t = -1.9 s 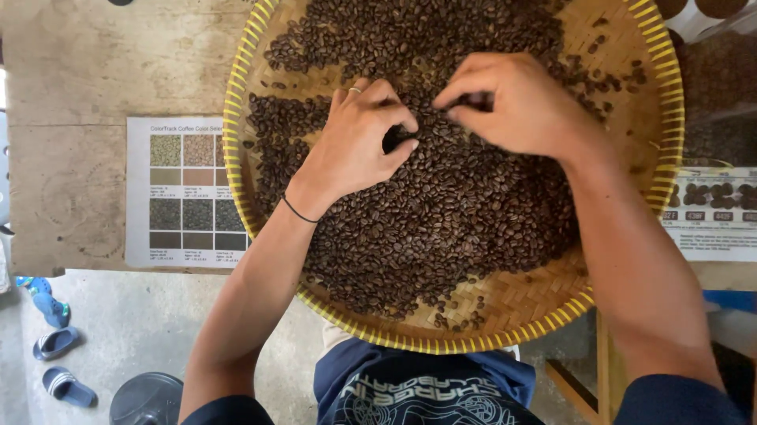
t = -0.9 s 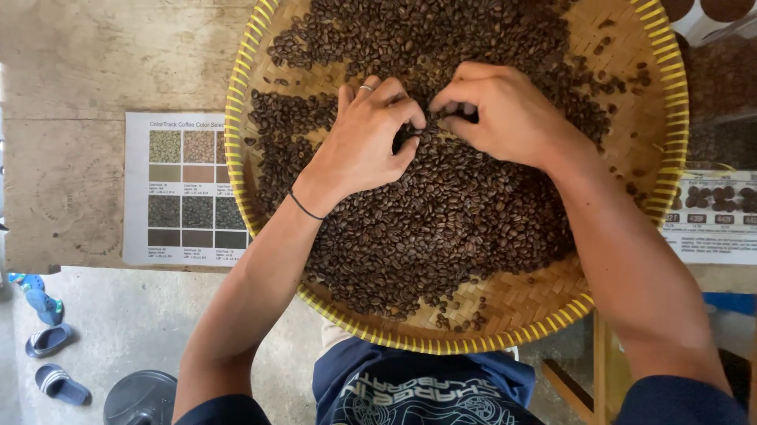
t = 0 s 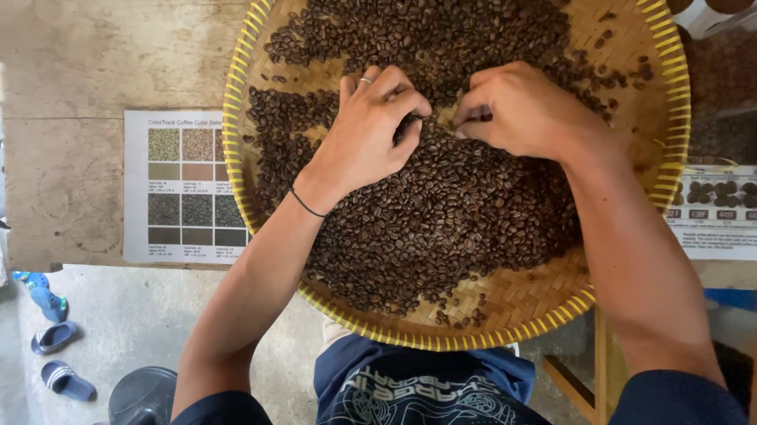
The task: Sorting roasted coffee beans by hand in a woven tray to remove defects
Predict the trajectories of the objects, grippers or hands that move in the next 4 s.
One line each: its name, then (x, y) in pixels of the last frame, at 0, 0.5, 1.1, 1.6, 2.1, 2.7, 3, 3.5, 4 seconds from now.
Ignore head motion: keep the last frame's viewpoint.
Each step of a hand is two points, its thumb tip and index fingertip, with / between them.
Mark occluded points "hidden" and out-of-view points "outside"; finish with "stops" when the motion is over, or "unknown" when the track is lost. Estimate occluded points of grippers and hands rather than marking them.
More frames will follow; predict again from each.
left hand: (419, 121)/(423, 115) (444, 134)/(452, 119) (445, 81)/(460, 49) (473, 90)/(489, 52) (398, 25)/(412, 18) (427, 21)/(431, 17) (402, 1)/(408, 16) (369, 30)/(389, 36) (409, 85)/(416, 81)
right hand: (460, 131)/(458, 125) (478, 109)/(467, 113) outside (545, 3)/(535, 3) (469, 84)/(450, 85) (493, 38)/(479, 34) (491, 35)/(472, 29) (434, 80)/(432, 75) (473, 33)/(473, 48)

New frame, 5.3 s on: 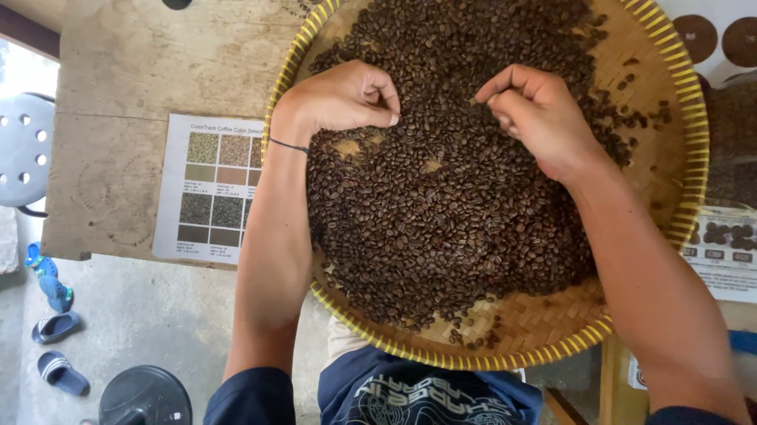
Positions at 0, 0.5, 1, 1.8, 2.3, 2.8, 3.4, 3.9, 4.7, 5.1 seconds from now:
left hand: (395, 121)/(395, 122) (392, 110)/(399, 119) (371, 28)/(361, 45) (382, 91)/(386, 96) (378, 92)/(384, 96) (348, 59)/(326, 78) (339, 73)/(359, 85) (357, 92)/(359, 92) (339, 73)/(348, 100) (368, 133)/(372, 130)
right hand: (496, 99)/(482, 106) (487, 104)/(474, 113) (412, 96)/(409, 94) (435, 72)/(449, 86) (415, 87)/(402, 85) (406, 104)/(406, 105) (427, 61)/(433, 62) (393, 84)/(381, 90) (376, 123)/(378, 118) (400, 109)/(387, 110)

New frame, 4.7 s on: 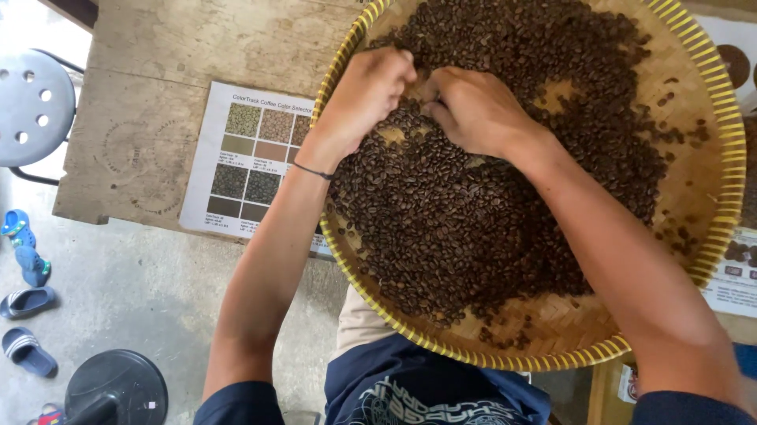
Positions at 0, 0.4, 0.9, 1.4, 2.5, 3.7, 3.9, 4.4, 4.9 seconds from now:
left hand: (408, 57)/(412, 85) (422, 122)/(427, 119) (398, 108)/(406, 111) (375, 70)/(369, 77) (378, 78)/(397, 88) (395, 156)/(401, 159) (392, 152)/(389, 165) (384, 158)/(390, 154) (390, 149)/(393, 161)
right hand: (431, 112)/(432, 108) (463, 99)/(449, 100) (430, 97)/(426, 98) (421, 111)/(416, 103) (408, 113)/(410, 112) (444, 154)/(434, 154) (421, 158)/(421, 150) (453, 129)/(449, 137) (477, 119)/(465, 112)

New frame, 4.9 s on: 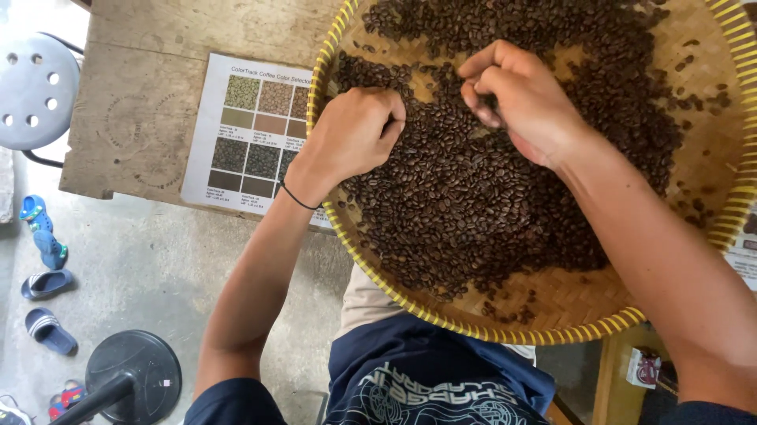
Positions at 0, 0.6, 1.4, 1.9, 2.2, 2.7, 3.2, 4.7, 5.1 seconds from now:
small handful of roasted coffee beans: hidden (357, 89) (382, 86) (398, 85) (408, 99) hidden hidden hidden hidden
left hand: (391, 120)/(395, 133) (369, 61)/(369, 68) (383, 115)/(387, 116) (412, 56)/(419, 68) (429, 79)/(443, 80) (469, 111)/(481, 120) (509, 167)/(508, 158) (516, 171)/(525, 173) (515, 191)/(531, 193)
right hand: (480, 86)/(468, 78) (442, 112)/(437, 106) (468, 68)/(482, 74) (446, 95)/(441, 91) (475, 143)/(476, 140) (487, 138)/(485, 138) (539, 176)/(530, 173) (545, 192)/(533, 184) (540, 191)/(531, 179)

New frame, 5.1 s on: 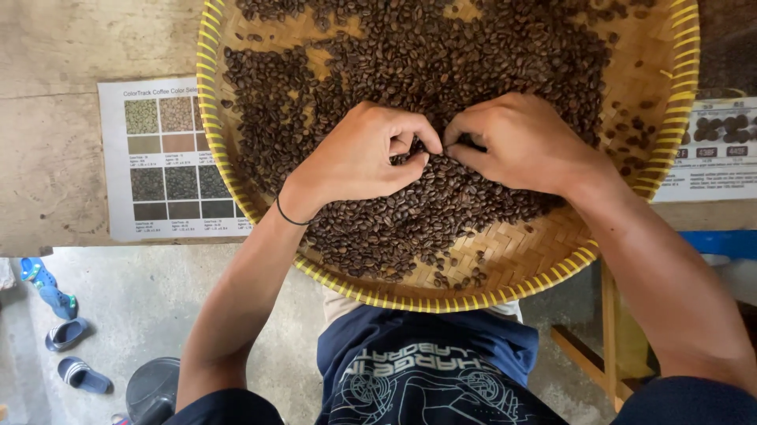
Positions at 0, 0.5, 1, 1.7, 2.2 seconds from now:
small handful of roasted coffee beans: hidden (403, 109) (454, 98) (362, 69) (353, 56)
left hand: (420, 160)/(436, 158) (409, 51)/(432, 89) (421, 62)/(456, 63) (376, 29)/(402, 11) (350, 17)/outside
right hand: (453, 151)/(444, 141) (461, 101)/(456, 104) (452, 64)/(434, 65) (456, 143)/(426, 145) (478, 153)/(452, 160)

